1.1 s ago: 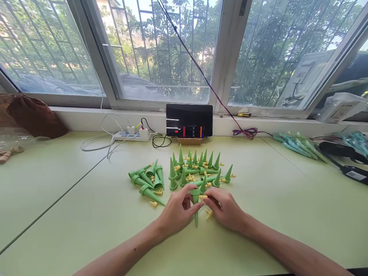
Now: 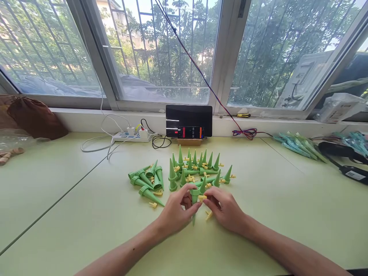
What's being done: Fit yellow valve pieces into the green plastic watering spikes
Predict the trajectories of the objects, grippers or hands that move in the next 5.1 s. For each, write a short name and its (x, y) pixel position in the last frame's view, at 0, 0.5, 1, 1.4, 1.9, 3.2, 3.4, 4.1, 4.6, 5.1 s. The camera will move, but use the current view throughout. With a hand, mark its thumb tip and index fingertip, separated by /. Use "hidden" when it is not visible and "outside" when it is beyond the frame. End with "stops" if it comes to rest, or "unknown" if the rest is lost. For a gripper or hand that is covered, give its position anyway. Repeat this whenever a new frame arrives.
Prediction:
green watering spike: (194, 202) (195, 203) (195, 204) (195, 202) (195, 203) (198, 200) (195, 199) (191, 189) stops
yellow valve piece: (202, 198) (204, 199) (204, 200) (203, 197) (203, 199) (205, 195) (204, 198) (197, 188) stops
left hand: (199, 202)/(198, 192) (199, 203)/(199, 194) (201, 205)/(200, 194) (200, 201)/(198, 191) (200, 202)/(199, 192) (193, 203)/(202, 193) (195, 201)/(201, 199) (193, 194)/(186, 201) (193, 193)/(189, 194) (196, 205)/(192, 215)
right hand: (205, 198)/(205, 202) (206, 198)/(207, 204) (207, 198)/(210, 209) (206, 197)/(205, 201) (208, 198)/(210, 206) (209, 192)/(213, 205) (207, 194)/(213, 207) (211, 190)/(220, 204) (209, 191)/(210, 196) (208, 202)/(205, 205)

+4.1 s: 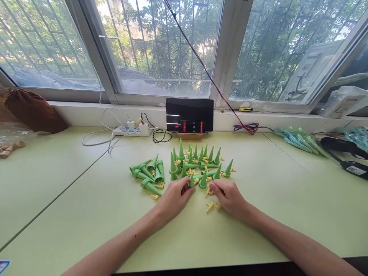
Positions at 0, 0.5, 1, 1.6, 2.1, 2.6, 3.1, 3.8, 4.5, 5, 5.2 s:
green watering spike: (162, 169) (162, 169) (162, 169) (162, 169) (161, 171) (161, 171) (164, 170) (171, 175) (194, 190) (195, 192) (196, 195)
left hand: (193, 187)/(187, 194) (193, 186)/(189, 187) (196, 198)/(192, 207) (160, 160)/(159, 163) (160, 163)/(159, 162) (159, 163)/(158, 164) (162, 161)/(159, 162) (171, 165)/(166, 173) (190, 183)/(190, 189) (192, 185)/(192, 192) (192, 186)/(191, 194)
right hand: (211, 183)/(220, 196) (209, 185)/(210, 189) (207, 195)/(205, 197) (208, 194)/(209, 200) (206, 192)/(208, 200) (207, 189)/(208, 195) (207, 188)/(209, 194) (207, 190)/(208, 200) (209, 190)/(203, 194) (210, 189)/(204, 192) (211, 188)/(206, 190)

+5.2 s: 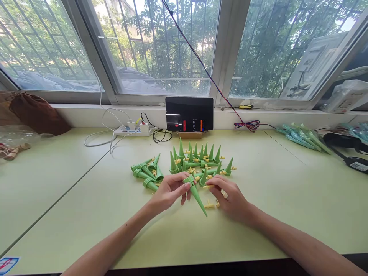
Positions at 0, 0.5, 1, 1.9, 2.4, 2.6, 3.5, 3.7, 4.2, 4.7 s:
green watering spike: (195, 193) (195, 201) stops
yellow valve piece: (208, 187) (209, 187) (207, 192) stops
left hand: (192, 184)/(192, 192) (199, 195)/(198, 184) (199, 195)/(199, 185) (200, 197)/(198, 186) (200, 198)/(197, 186) (202, 198)/(197, 187) (200, 189)/(196, 185) (201, 190)/(197, 185) (201, 195)/(196, 189) (199, 192)/(197, 185)
right hand: (211, 186)/(206, 188) (213, 187)/(208, 188) (209, 193)/(207, 194) (208, 194)/(206, 196) (208, 193)/(204, 196) (206, 193)/(204, 197) (208, 190)/(203, 192) (209, 190)/(204, 193) (209, 192)/(206, 197) (205, 193)/(205, 196)

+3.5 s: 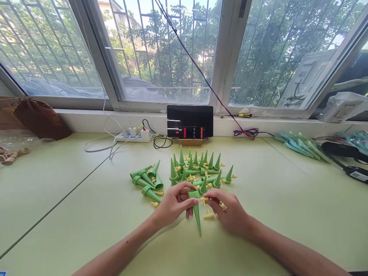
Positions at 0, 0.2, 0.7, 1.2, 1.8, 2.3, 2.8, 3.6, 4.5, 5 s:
left hand: (200, 198)/(196, 193) (201, 199)/(197, 194) (201, 204)/(197, 197) (200, 201)/(197, 194) (200, 203)/(199, 194) (202, 206)/(200, 197) (200, 202)/(200, 195) (201, 202)/(200, 194) (200, 206)/(202, 198) (200, 203)/(200, 195)
right hand: (209, 199)/(204, 201) (210, 198)/(205, 202) (209, 201)/(207, 207) (206, 202)/(205, 205) (207, 200)/(207, 205) (208, 201)/(209, 211) (207, 200)/(207, 205) (207, 200)/(206, 206) (209, 201)/(213, 212) (207, 201)/(207, 208)

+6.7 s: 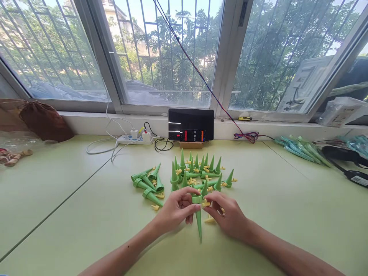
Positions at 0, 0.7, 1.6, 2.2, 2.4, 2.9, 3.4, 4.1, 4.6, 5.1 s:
left hand: (202, 204)/(201, 197) (203, 207)/(200, 201) (204, 211)/(203, 202) (201, 203)/(201, 196) (201, 206)/(201, 198) (201, 210)/(203, 201) (200, 201)/(200, 196) (202, 204)/(201, 199) (203, 212)/(205, 202) (202, 202)/(202, 197)
right hand: (206, 206)/(205, 204) (208, 208)/(203, 205) (208, 209)/(210, 220) (208, 205)/(207, 211) (208, 205)/(207, 212) (210, 206)/(212, 216) (208, 205)/(206, 207) (208, 209)/(208, 214) (211, 207)/(213, 219) (207, 206)/(207, 210)

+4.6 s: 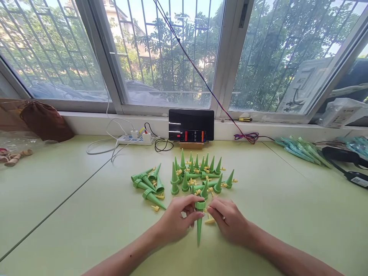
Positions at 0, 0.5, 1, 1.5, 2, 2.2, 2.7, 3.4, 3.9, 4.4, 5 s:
left hand: (204, 212)/(206, 203) (202, 203)/(203, 198) (202, 202)/(198, 206) (203, 209)/(203, 203) (203, 207)/(203, 197) (202, 206)/(203, 197) (203, 206)/(203, 196) (203, 209)/(206, 198) (202, 202)/(203, 195) (202, 201)/(204, 198) (204, 209)/(208, 200)
right hand: (211, 207)/(213, 219) (207, 206)/(207, 211) (208, 207)/(209, 216) (209, 208)/(215, 220) (209, 205)/(213, 216) (208, 204)/(209, 212) (208, 205)/(207, 213) (210, 206)/(217, 219) (208, 210)/(205, 205) (209, 211)/(205, 207) (212, 208)/(210, 214)

